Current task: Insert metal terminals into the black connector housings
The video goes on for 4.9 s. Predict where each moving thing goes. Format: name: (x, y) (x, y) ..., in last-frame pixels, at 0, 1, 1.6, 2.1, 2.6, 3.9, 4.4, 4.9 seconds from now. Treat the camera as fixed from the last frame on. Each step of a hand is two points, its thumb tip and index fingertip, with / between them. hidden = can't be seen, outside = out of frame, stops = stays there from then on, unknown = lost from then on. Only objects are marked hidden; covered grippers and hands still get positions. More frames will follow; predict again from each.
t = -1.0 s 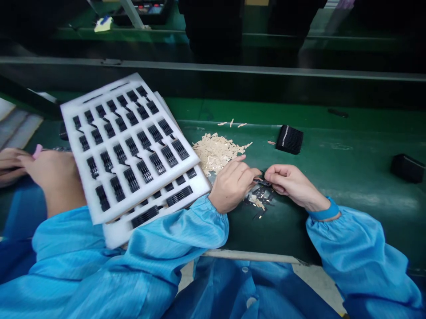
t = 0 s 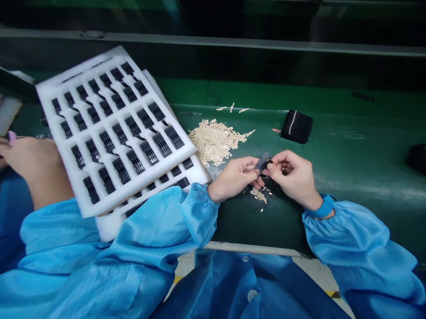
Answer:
thin black metal-tipped terminal strip: (268, 162) (269, 161) (270, 159) (268, 159) (273, 160) (274, 159) (274, 154) (274, 155)
left hand: (260, 174)/(269, 169) (261, 173)/(268, 168) (263, 174)/(270, 167) (263, 173)/(268, 165) (270, 173)/(268, 168) (262, 171)/(267, 164) (261, 167)/(266, 165) (270, 166)/(268, 170)
right hand: (267, 166)/(272, 167) (267, 166)/(272, 167) (267, 164)/(273, 166) (270, 162)/(272, 161) (272, 163)/(276, 165) (271, 162)/(277, 163) (282, 154)/(287, 151) (273, 160)/(272, 157)

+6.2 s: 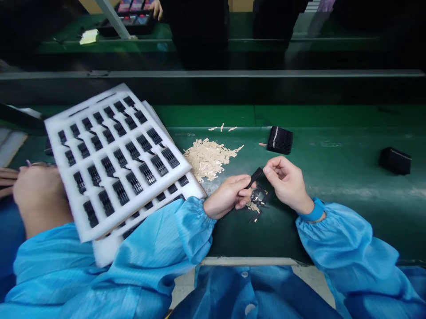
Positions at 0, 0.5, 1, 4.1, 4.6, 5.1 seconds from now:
right hand: (264, 168)/(268, 171) (262, 166)/(267, 171) (261, 171)/(255, 178) (284, 160)/(280, 166) (285, 152)/(282, 153) (281, 155)/(282, 152)

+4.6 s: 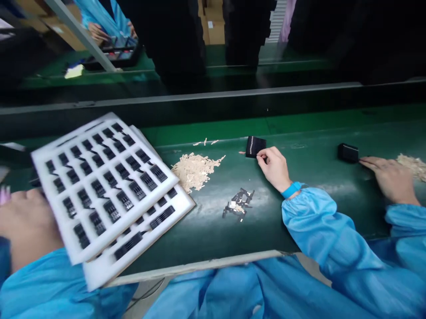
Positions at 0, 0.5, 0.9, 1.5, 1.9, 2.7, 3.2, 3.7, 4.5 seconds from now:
flat black connector housing: hidden (254, 156) (240, 177) (229, 170) (225, 170) (229, 177) (229, 179) (226, 175) (228, 180)
thin black metal-tipped terminal strip: hidden hidden hidden (242, 192) (240, 186) (238, 181) stops
right hand: (262, 157)/(259, 158) (259, 159)/(260, 157) (242, 178)/(243, 178) (245, 193)/(243, 192) (244, 183)/(246, 186) (240, 182)/(241, 185) (241, 182)/(242, 184) (241, 178)/(243, 182) (244, 179)/(244, 181)

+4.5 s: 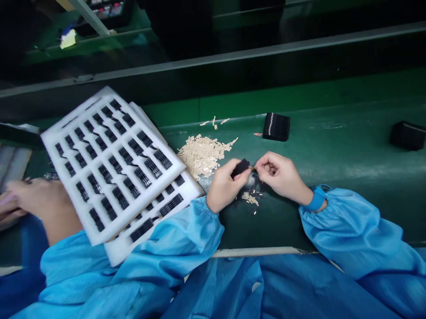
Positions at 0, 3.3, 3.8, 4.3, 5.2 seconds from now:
flat black connector housing: (240, 167) hidden hidden (238, 156) (249, 164)
thin black metal-tipped terminal strip: (253, 168) hidden hidden (255, 153) (257, 163)

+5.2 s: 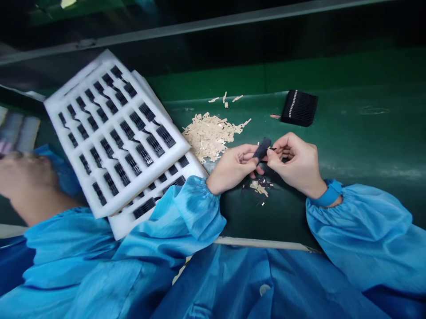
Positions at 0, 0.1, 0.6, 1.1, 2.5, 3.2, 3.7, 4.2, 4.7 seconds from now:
left hand: (261, 163)/(268, 155) (261, 163)/(268, 154) (263, 162)/(269, 154) (263, 162)/(268, 155) (262, 162)/(268, 155) (261, 163)/(268, 156) (264, 157)/(263, 155) (265, 158)/(262, 150) (265, 160)/(257, 155)
right hand: (269, 154)/(277, 154) (270, 154)/(277, 156) (270, 153)/(278, 157) (269, 154)/(278, 156) (269, 154)/(278, 157) (269, 153)/(276, 156) (268, 152)/(272, 155) (269, 149)/(271, 140) (268, 154)/(273, 155)

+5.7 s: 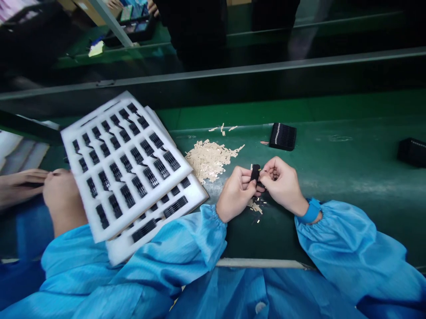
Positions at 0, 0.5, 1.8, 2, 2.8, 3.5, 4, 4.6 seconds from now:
left hand: (261, 180)/(253, 177) (260, 181)/(254, 177) (256, 173)/(254, 168) (256, 174)/(254, 168) (256, 173)/(255, 175) (254, 170)/(253, 171) (255, 170)/(252, 173) (257, 171)/(250, 174)
right hand: (263, 175)/(266, 175) (263, 176)/(266, 175) (265, 162)/(269, 159) (261, 165)/(266, 168) (261, 171)/(263, 168) (267, 165)/(270, 164) (266, 165)/(269, 166) (264, 164)/(268, 167)

